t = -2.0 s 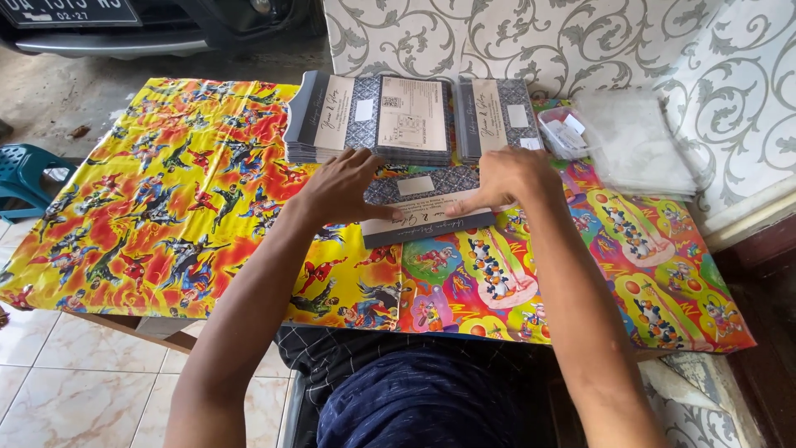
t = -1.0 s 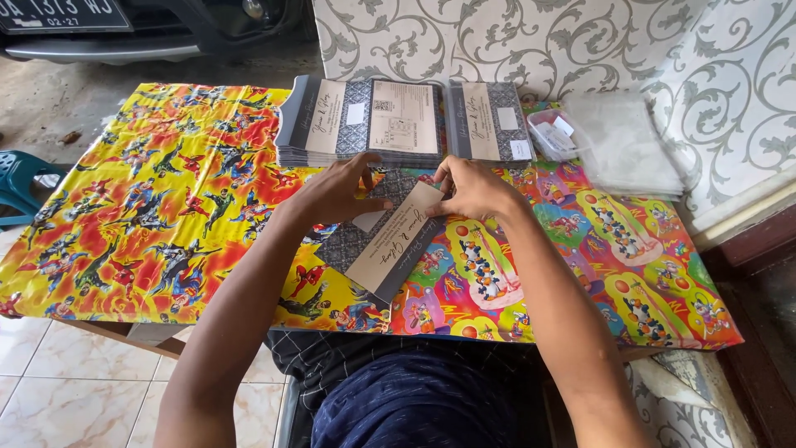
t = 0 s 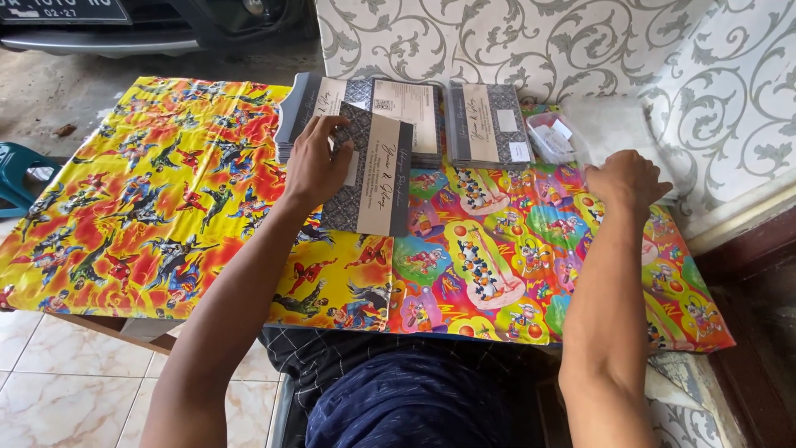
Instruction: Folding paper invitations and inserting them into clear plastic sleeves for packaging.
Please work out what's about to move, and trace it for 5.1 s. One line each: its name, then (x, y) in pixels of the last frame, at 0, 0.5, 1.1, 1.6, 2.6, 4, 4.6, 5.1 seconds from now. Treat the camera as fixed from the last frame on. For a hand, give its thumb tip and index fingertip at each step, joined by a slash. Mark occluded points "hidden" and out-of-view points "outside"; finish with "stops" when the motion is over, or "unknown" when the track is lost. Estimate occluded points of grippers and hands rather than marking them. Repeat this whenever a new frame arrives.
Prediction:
clear plastic sleeve: (616, 139) (611, 137) (426, 123) (397, 142) (405, 137) (399, 130) (300, 95) (323, 96)
left hand: (347, 143)/(348, 123) (346, 143)/(345, 127) (385, 154)/(354, 106) (373, 138)/(369, 129) (329, 114)/(365, 125) (330, 108)/(337, 110) (282, 88)/(288, 99) (365, 126)/(363, 134)
right hand: (587, 167)/(606, 178) (648, 123)/(646, 123) (499, 106)/(484, 132) (494, 111)/(448, 130) (468, 126)/(461, 129) (475, 118)/(468, 122) (479, 118)/(483, 109) (465, 126)/(462, 131)

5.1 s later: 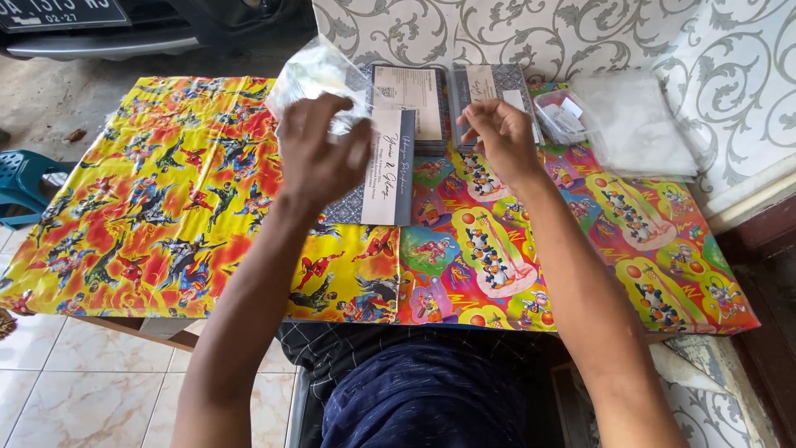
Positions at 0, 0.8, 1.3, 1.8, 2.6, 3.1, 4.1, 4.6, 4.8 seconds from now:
clear plastic sleeve: (320, 87) (374, 144) (378, 163) (354, 169) (340, 170) (343, 170) (347, 166) (352, 168) (345, 166)
left hand: (364, 117)/(363, 125) (411, 157)/(404, 143) (419, 204)/(412, 111) (405, 194)/(397, 124) (396, 172)/(376, 114) (385, 168)/(378, 108) (394, 180)/(382, 128) (391, 177)/(411, 145) (383, 175)/(399, 135)
right hand: (468, 111)/(465, 116) (435, 147)/(422, 142) (438, 159)/(425, 164) (429, 155)/(417, 144) (402, 165)/(401, 159) (408, 164)/(394, 162) (420, 141)/(409, 145) (421, 140)/(406, 150) (419, 139)/(403, 143)

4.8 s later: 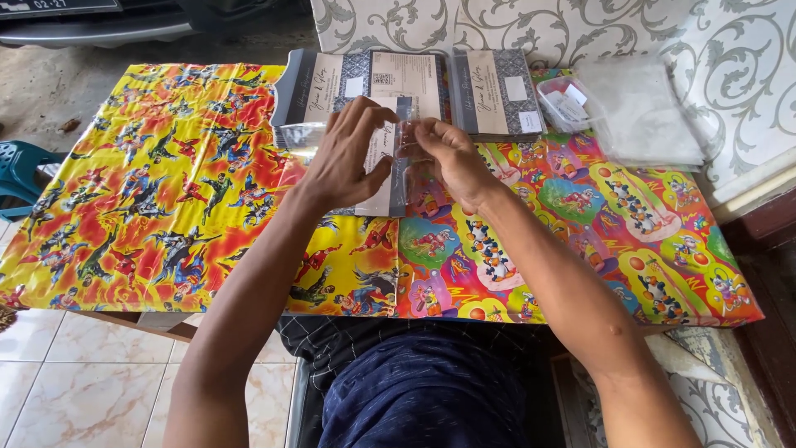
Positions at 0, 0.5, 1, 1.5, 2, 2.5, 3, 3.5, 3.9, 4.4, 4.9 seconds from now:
clear plastic sleeve: (342, 156) (327, 153) (328, 153) (326, 166) (326, 167) (319, 164) stops
left hand: (381, 165)/(397, 122) (390, 147)/(380, 118) (384, 135)/(375, 122) (370, 121)/(360, 119) (363, 115)/(360, 109) (349, 104)/(345, 102) (349, 104)/(345, 101) (340, 102)/(334, 95) (341, 101)/(333, 96) (336, 97)/(330, 91) (348, 109)/(342, 105)
right hand: (418, 127)/(401, 131) (390, 153)/(391, 142) (402, 156)/(390, 142) (395, 166)/(388, 141) (397, 163)/(389, 138) (396, 157)/(397, 134) (393, 161)/(394, 133) (385, 170)/(393, 137) (385, 168)/(400, 131) (384, 176)/(387, 140) (387, 168)/(382, 149)

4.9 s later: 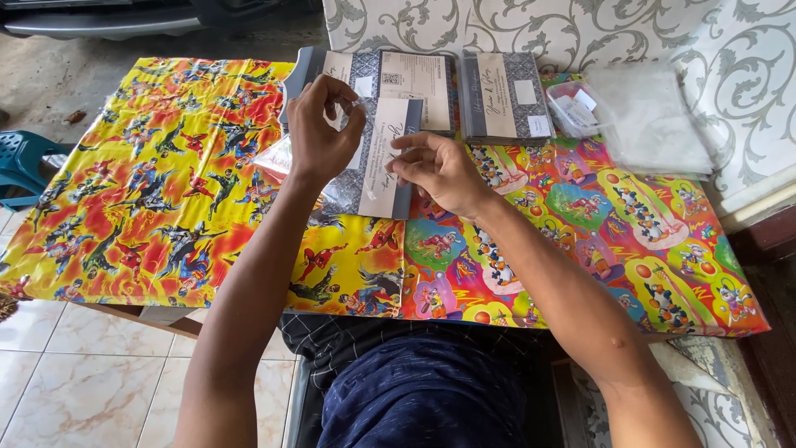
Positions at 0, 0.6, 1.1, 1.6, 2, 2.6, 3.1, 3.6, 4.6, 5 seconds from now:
folded grey and beige invitation: (374, 157) (374, 157) (374, 157) (374, 157) (374, 157) (374, 157) (374, 157) (374, 157) (407, 140) (459, 95)
clear plastic sleeve: (328, 159) (337, 159) (336, 160) (337, 161) (345, 158) (348, 158) (347, 159) (338, 159) (314, 162) (315, 163)
left hand: (359, 108)/(353, 104) (357, 102)/(368, 100) (339, 95)/(348, 85) (342, 95)/(349, 84) (344, 99)/(349, 94) (357, 93)/(353, 85) (359, 92)/(351, 89) (342, 100)/(340, 93) (337, 106)/(343, 103) (343, 111)/(349, 109)
right hand: (396, 168)/(391, 149) (412, 153)/(401, 148) (405, 167)/(403, 153) (405, 143)/(408, 145) (412, 141)/(408, 133) (417, 138)/(413, 126) (411, 144)/(408, 135) (397, 157)/(400, 145) (452, 127)/(451, 131) (506, 74)/(511, 71)

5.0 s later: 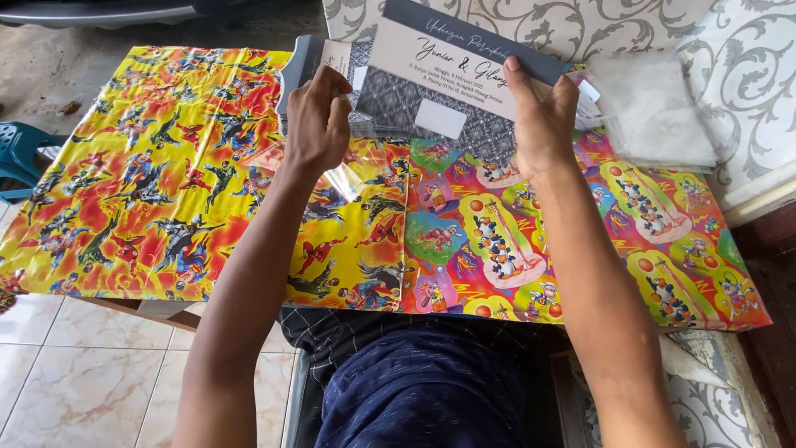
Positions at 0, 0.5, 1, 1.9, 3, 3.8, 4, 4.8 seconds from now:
folded grey and beige invitation: (460, 85) (446, 108) (438, 129) (443, 145) (445, 140) (449, 137) (445, 139) (440, 135)
clear plastic sleeve: (313, 154) (318, 156) (318, 164) (310, 181) (317, 154) (329, 154) (330, 154) (338, 148)
left hand: (341, 101)/(347, 100) (347, 104)/(350, 104) (342, 94)/(343, 114) (345, 113)/(369, 119) (390, 162)/(366, 66) (403, 204)/(391, 100) (411, 205)/(398, 102) (413, 201)/(401, 85)
right hand: (509, 63)/(514, 60) (485, 78)/(489, 74) (473, 92)/(477, 83) (469, 107)/(466, 102) (475, 104)/(476, 95) (472, 100)/(477, 95) (467, 99)/(473, 95) (474, 96)/(475, 83)

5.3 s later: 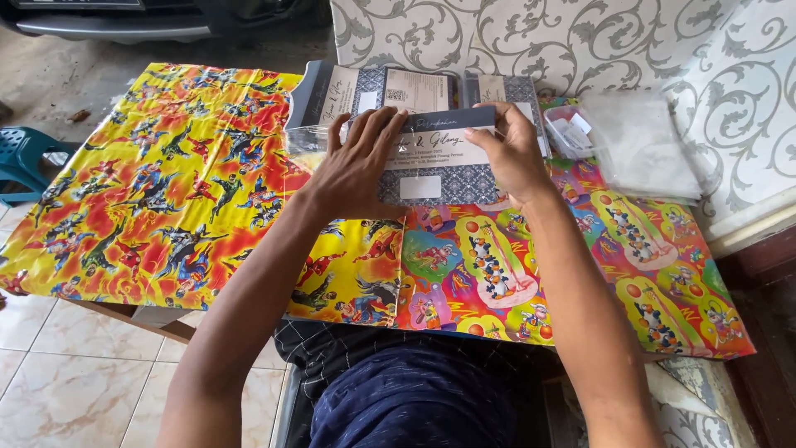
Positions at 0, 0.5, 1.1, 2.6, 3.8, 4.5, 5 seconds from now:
folded grey and beige invitation: (420, 159) (398, 157) (375, 169) (357, 186) (357, 198) (358, 187) (361, 181)
clear plastic sleeve: (348, 167) (351, 168) (368, 170) (357, 186) (357, 198) (358, 187) (361, 181)
small white paper card: hidden hidden hidden (580, 121) (591, 112) (444, 146) (434, 154)
left hand: (410, 217)/(405, 110) (412, 216)/(404, 109) (412, 220)/(407, 114) (424, 234)/(414, 123) (404, 197)/(391, 142) (386, 165)/(380, 164) (393, 157)/(388, 157)
right hand: (463, 133)/(472, 110) (474, 123)/(477, 109) (442, 154)/(444, 130) (593, 126)/(597, 121) (603, 112)/(597, 107) (452, 159)/(452, 133) (447, 159)/(439, 139)

